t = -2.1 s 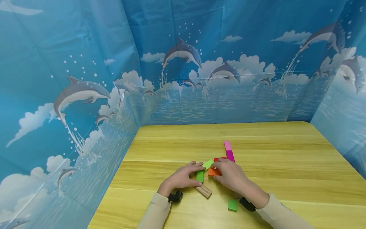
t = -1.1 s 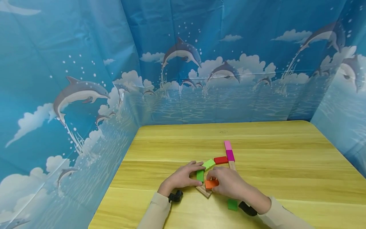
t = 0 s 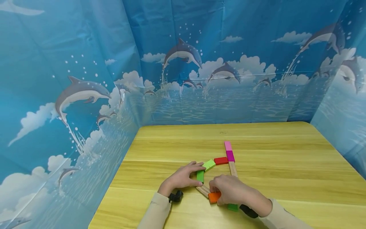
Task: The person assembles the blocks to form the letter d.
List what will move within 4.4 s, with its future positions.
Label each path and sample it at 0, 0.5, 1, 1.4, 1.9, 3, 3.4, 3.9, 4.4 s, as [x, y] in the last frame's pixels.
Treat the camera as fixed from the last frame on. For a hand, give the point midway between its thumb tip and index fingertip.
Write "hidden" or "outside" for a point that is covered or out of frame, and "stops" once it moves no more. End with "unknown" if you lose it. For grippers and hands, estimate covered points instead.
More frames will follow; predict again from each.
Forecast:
right hand: [225, 200] [225, 202] [223, 199] [221, 201] [222, 202] [218, 203] [218, 195] [227, 188] [234, 195]

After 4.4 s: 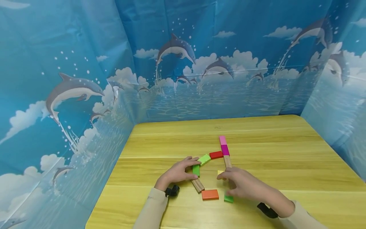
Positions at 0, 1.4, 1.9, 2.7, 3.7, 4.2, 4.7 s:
green square block: [229, 198] [227, 194] [224, 193] stops
right hand: [229, 187] [233, 196] [229, 195] [227, 195] [229, 181] [228, 175] [228, 175]

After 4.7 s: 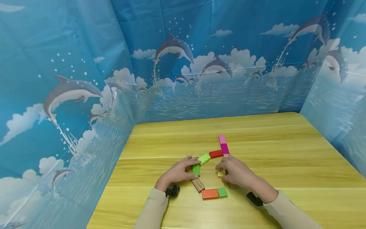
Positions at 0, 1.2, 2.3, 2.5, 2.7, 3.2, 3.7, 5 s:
yellow square block: [221, 173] [223, 174] [226, 183] [227, 184] [228, 184] [229, 187] stops
right hand: [227, 174] [228, 175] [232, 184] [233, 185] [234, 186] [235, 189] [235, 190] unknown

